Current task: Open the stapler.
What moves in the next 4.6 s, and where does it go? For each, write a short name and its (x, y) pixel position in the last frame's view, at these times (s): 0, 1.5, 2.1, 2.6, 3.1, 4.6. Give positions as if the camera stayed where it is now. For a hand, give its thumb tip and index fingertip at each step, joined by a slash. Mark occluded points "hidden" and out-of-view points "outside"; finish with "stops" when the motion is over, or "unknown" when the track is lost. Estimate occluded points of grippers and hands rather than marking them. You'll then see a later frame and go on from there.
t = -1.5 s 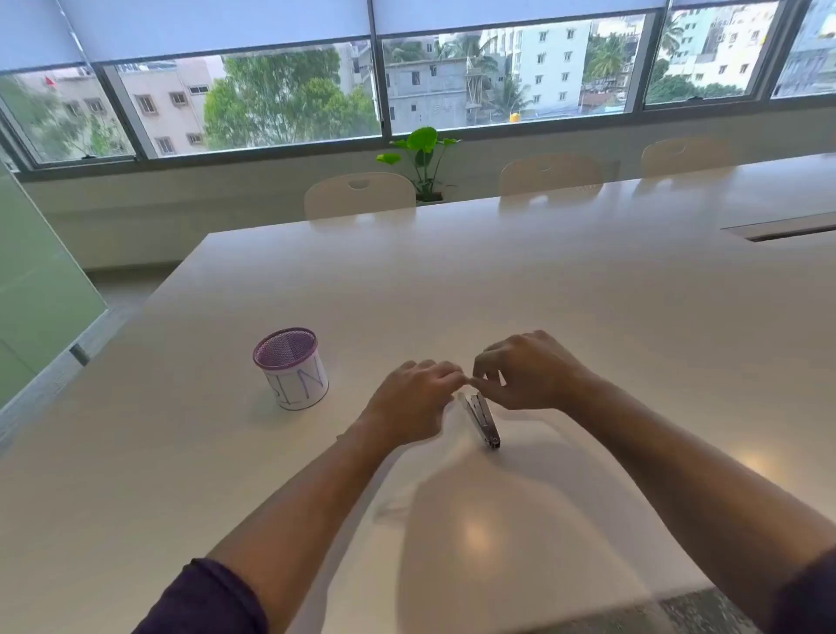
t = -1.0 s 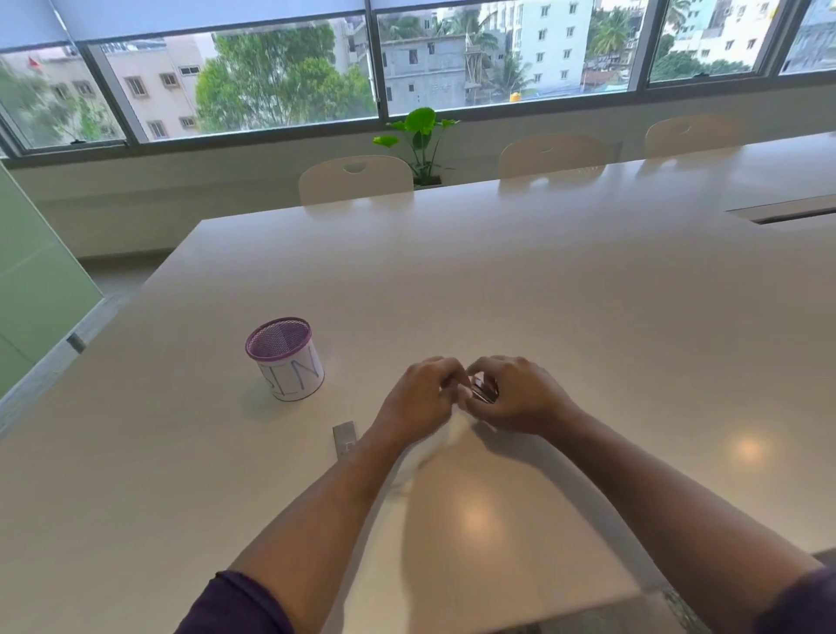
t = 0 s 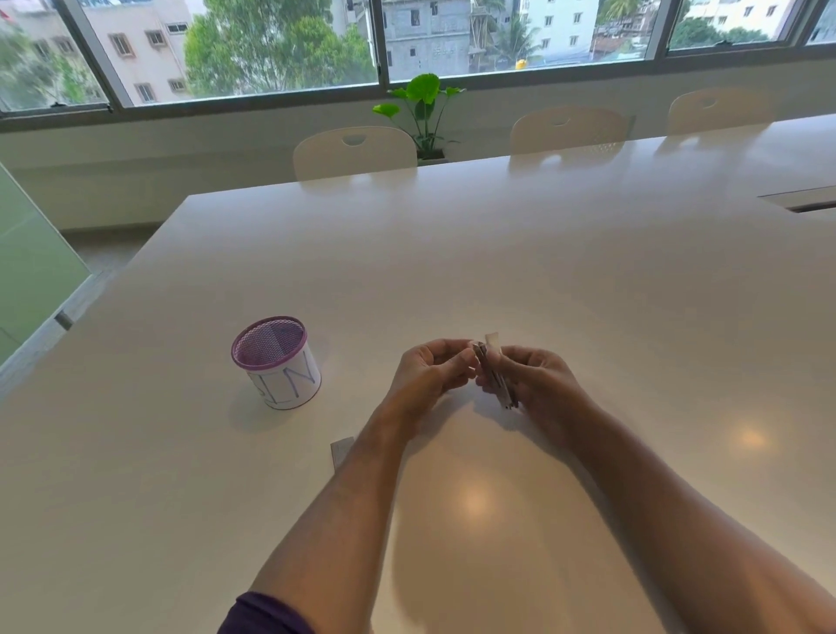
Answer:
small metal stapler: (496, 371) (500, 370) (499, 388) (489, 383) (505, 403) (507, 395)
left hand: (474, 352)/(478, 349) (482, 355)/(487, 344) (480, 363)/(478, 364) (468, 383)/(471, 383) (451, 383)/(451, 380) (467, 414)/(522, 382)
right hand: (488, 355)/(475, 364) (496, 340)/(479, 355) (480, 357)/(484, 375) (488, 370)/(493, 385) (528, 348)/(515, 359) (527, 388)/(522, 369)

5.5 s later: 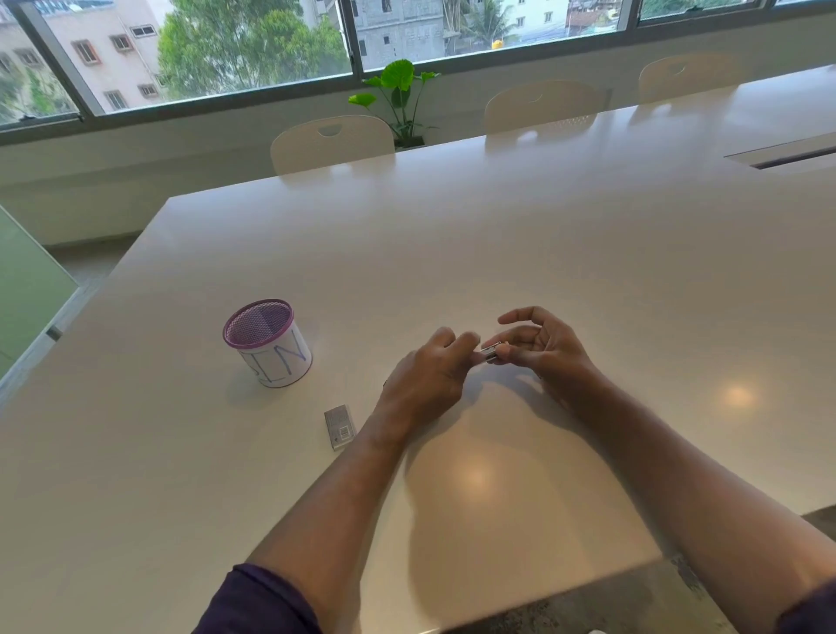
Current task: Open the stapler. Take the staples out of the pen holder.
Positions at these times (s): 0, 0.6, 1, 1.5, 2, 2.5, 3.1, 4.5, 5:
small metal stapler: (483, 353) (470, 348) (463, 348) (459, 336) (456, 331) (464, 360) (466, 386) (442, 374) (441, 379)
left hand: (478, 353)/(473, 347) (450, 357)/(472, 349) (454, 357)/(479, 361) (451, 355)/(478, 345) (454, 354)/(478, 351) (467, 375)/(468, 358) (456, 387)/(463, 371) (406, 364)/(412, 366) (407, 361)/(394, 368)
right hand: (496, 349)/(501, 323) (486, 321)/(487, 293) (483, 313)/(469, 302) (476, 318)/(465, 268) (466, 325)/(457, 282) (494, 339)/(504, 336) (505, 391)/(501, 382) (486, 363)/(484, 364) (509, 345)/(501, 342)

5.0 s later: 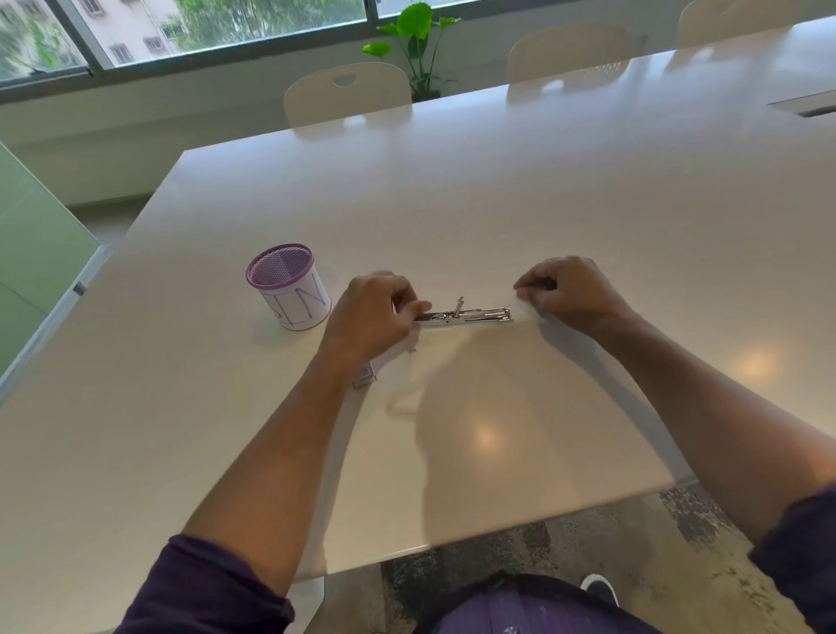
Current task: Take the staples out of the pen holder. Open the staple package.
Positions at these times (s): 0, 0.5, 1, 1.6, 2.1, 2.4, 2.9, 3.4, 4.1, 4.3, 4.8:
small staple box: (364, 375) (364, 375) (364, 375) (364, 375) (364, 375) (364, 375) (364, 375) (364, 375) (370, 363) stops
left hand: (425, 304)/(412, 311) (410, 353)/(420, 349) (404, 353)/(417, 353) (403, 308)/(409, 305) (283, 246)/(273, 241) (274, 256)/(266, 253) (281, 255)/(270, 255) (333, 309)/(315, 318) (378, 369)/(378, 340) (376, 370)/(382, 346) (368, 374)/(372, 348)
right hand: (527, 293)/(519, 290) (523, 294)/(513, 311) (516, 300)/(522, 304) (480, 260)/(479, 256) (320, 240)/(302, 235) (288, 240)/(277, 246) (300, 241)/(290, 248) (349, 294)/(340, 293) (394, 369)/(381, 345) (392, 370)/(385, 342) (397, 365)/(396, 350)

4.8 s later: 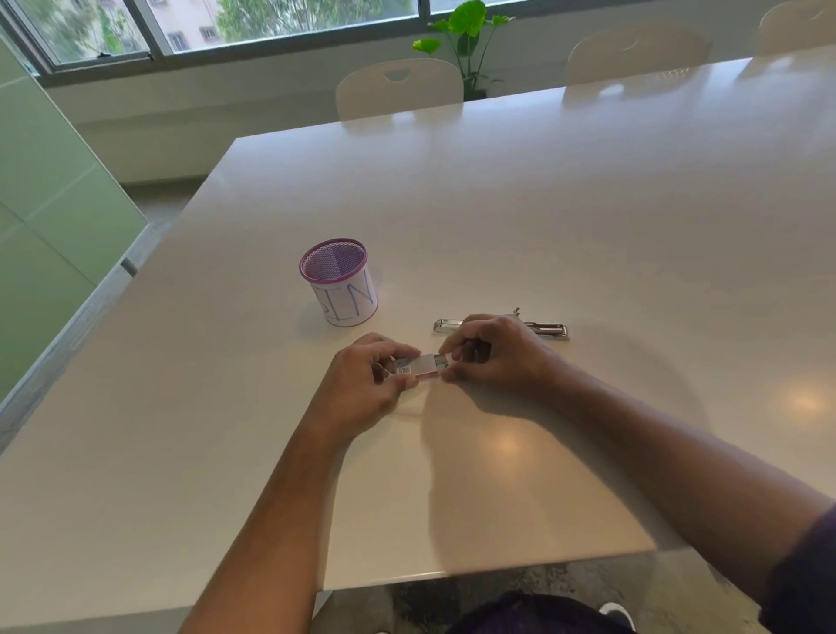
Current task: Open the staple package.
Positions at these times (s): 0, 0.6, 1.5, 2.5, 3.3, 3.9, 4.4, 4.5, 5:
small staple box: (418, 366) (415, 368) (413, 370) (421, 369) (441, 365) (430, 364) (437, 363) stops
strip of staples: hidden hidden hidden hidden (451, 342) (450, 352) (464, 331) stops
left hand: (413, 379)/(420, 352) (411, 380)/(417, 354) (412, 381)/(418, 356) (415, 382)/(418, 355) (444, 345)/(445, 337) (444, 356)/(447, 345) (437, 358)/(440, 348) (436, 361)/(440, 353) (435, 362)/(426, 367)
right hand: (445, 373)/(445, 357) (448, 362)/(441, 362) (436, 361)/(442, 361) (452, 335)/(465, 335) (456, 339)/(457, 338) (457, 360)/(458, 341) (468, 339)/(467, 327) stops

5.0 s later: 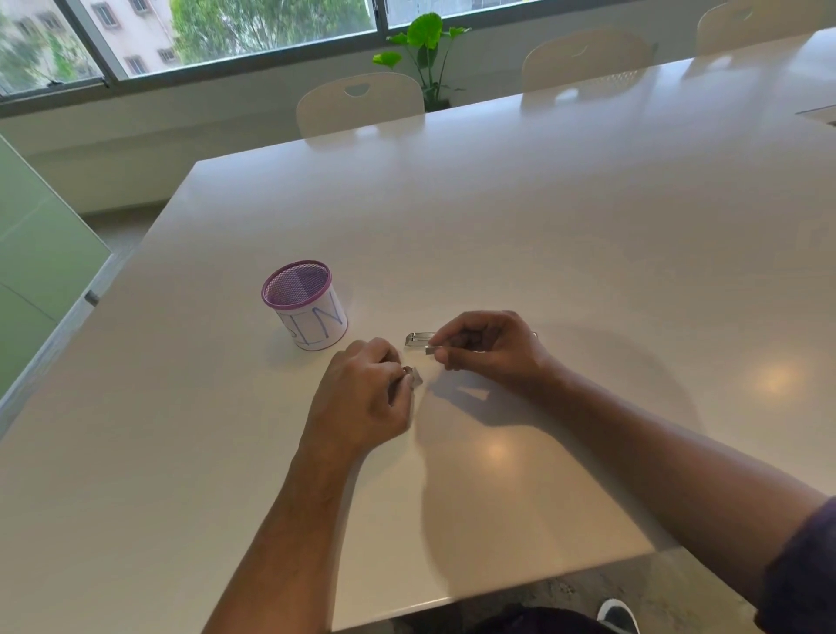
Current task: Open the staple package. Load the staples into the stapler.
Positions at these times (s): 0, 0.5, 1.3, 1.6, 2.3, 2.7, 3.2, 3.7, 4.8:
small metal stapler: (423, 340) (423, 340) (488, 338) (489, 338) (486, 337) (484, 339) (486, 337) (488, 337) (480, 332)
small staple box: (410, 378) (398, 380) (377, 385) stops
strip of staples: (432, 349) (503, 299) (495, 336) hidden hidden hidden hidden hidden hidden
left hand: (409, 380)/(400, 386) (470, 351)/(477, 289) (474, 345)/(479, 327) (478, 344)/(480, 330) (475, 342)/(477, 325) (475, 344)/(477, 325) (475, 344)/(481, 320) (476, 347)/(479, 324) (460, 334)/(449, 319)
right hand: (439, 354)/(434, 342) (504, 307)/(504, 296) (496, 340)/(493, 333) (500, 344)/(490, 329) (511, 318)/(518, 315) (490, 353)/(485, 341) (533, 329)/(515, 317) (542, 326)/(524, 324) (500, 336)/(497, 327)

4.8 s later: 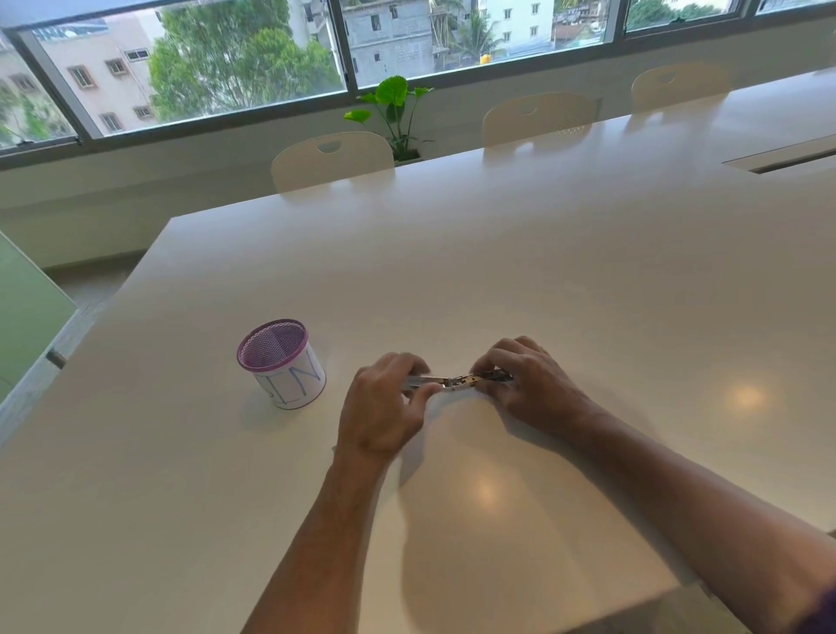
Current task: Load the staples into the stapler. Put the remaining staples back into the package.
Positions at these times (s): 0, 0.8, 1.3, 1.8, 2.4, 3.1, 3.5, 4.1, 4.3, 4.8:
small metal stapler: (456, 382) (475, 395) (465, 393) (463, 400) (476, 456) (489, 462) (488, 470) (471, 463) stops
small staple box: (354, 453) (354, 453) (354, 453) (354, 453) (354, 453) (368, 451) (375, 450) (370, 450) (366, 451) (354, 457)
left hand: (437, 385)/(426, 371) (465, 400)/(477, 382) (462, 391)/(455, 359) (482, 385)/(474, 391) (488, 386)/(480, 418) (441, 416)/(423, 411) (404, 447)/(384, 403) (380, 447)/(380, 413) (383, 446)/(382, 416) (381, 450)/(373, 430)
right hand: (476, 384)/(473, 375) (477, 384)/(479, 352) (463, 390)/(463, 357) (475, 361)/(471, 341) (454, 362)/(457, 371) (447, 385)/(469, 379) (451, 391)/(462, 381) (424, 407)/(464, 369) (387, 429)/(385, 402) (380, 437)/(379, 428)

